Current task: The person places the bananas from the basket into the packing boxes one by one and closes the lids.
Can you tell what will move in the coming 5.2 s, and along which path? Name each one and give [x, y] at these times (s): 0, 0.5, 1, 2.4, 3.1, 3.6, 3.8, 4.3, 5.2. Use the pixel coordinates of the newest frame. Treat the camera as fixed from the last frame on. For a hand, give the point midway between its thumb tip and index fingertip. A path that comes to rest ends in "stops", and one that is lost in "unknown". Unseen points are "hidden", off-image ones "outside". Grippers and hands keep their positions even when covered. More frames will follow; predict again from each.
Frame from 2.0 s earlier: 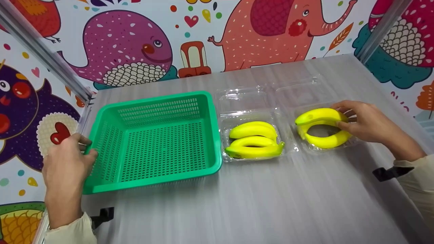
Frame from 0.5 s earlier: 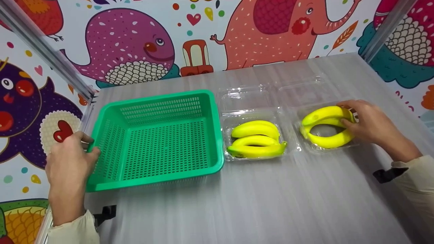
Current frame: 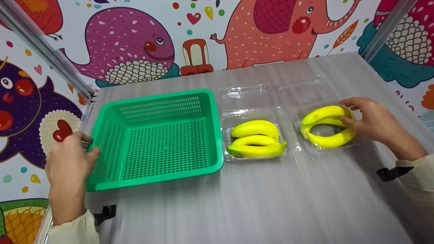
yellow banana: [327, 112] [345, 113] stops
left hand: [92, 147] [92, 146] [114, 135] [233, 95] [230, 98] [227, 102] [227, 105] [225, 105] [228, 94]
right hand: [338, 116] [343, 114] [344, 110] [286, 100] [280, 100] [280, 101] [279, 101] [280, 101] [284, 94]

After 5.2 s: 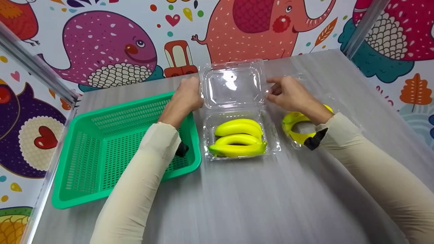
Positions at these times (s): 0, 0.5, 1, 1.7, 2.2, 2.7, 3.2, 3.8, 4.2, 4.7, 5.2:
clear plastic clamshell box: [236, 115] [237, 118] [239, 128] [244, 135] [244, 137] [245, 137] [244, 138] [243, 138] [244, 137] stops
left hand: [209, 95] [200, 92] [204, 115] [207, 145] [207, 158] [210, 166] [214, 166] [213, 165] [210, 166] [235, 171] [270, 145]
right hand: [265, 93] [269, 93] [276, 107] [286, 136] [286, 151] [287, 153] [287, 154] [287, 154] [287, 155] [285, 158] [314, 133]

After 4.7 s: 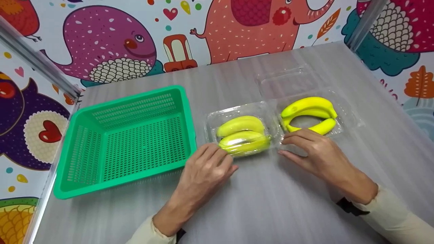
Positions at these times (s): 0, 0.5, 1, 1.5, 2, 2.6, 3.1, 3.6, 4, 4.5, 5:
clear plastic clamshell box: [302, 102] [302, 102] [302, 102] [302, 102] [302, 102] [304, 102] [305, 100] [306, 95] [309, 96] [316, 106] [317, 113]
left hand: [230, 164] [265, 139] [277, 107] [269, 90] [269, 95] [269, 97] [268, 97] [269, 90] [272, 90] [275, 98] [278, 104]
right hand: [281, 153] [311, 127] [332, 95] [331, 82] [328, 83] [325, 88] [327, 88] [330, 88] [333, 89] [339, 91] [354, 95]

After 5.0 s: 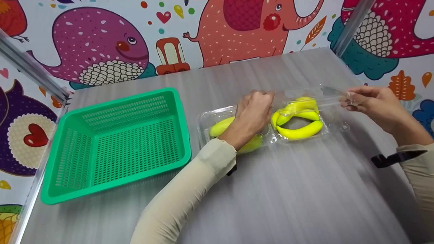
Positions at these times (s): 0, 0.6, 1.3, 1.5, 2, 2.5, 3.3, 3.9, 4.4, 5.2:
left hand: [270, 106] [271, 114] [279, 128] [282, 137] [283, 137] [286, 136] [284, 138] [285, 137] [283, 136] [281, 140]
right hand: [341, 97] [340, 110] [341, 114] [343, 113] [345, 117] [344, 122] [344, 124] [344, 125] [346, 123] [351, 114]

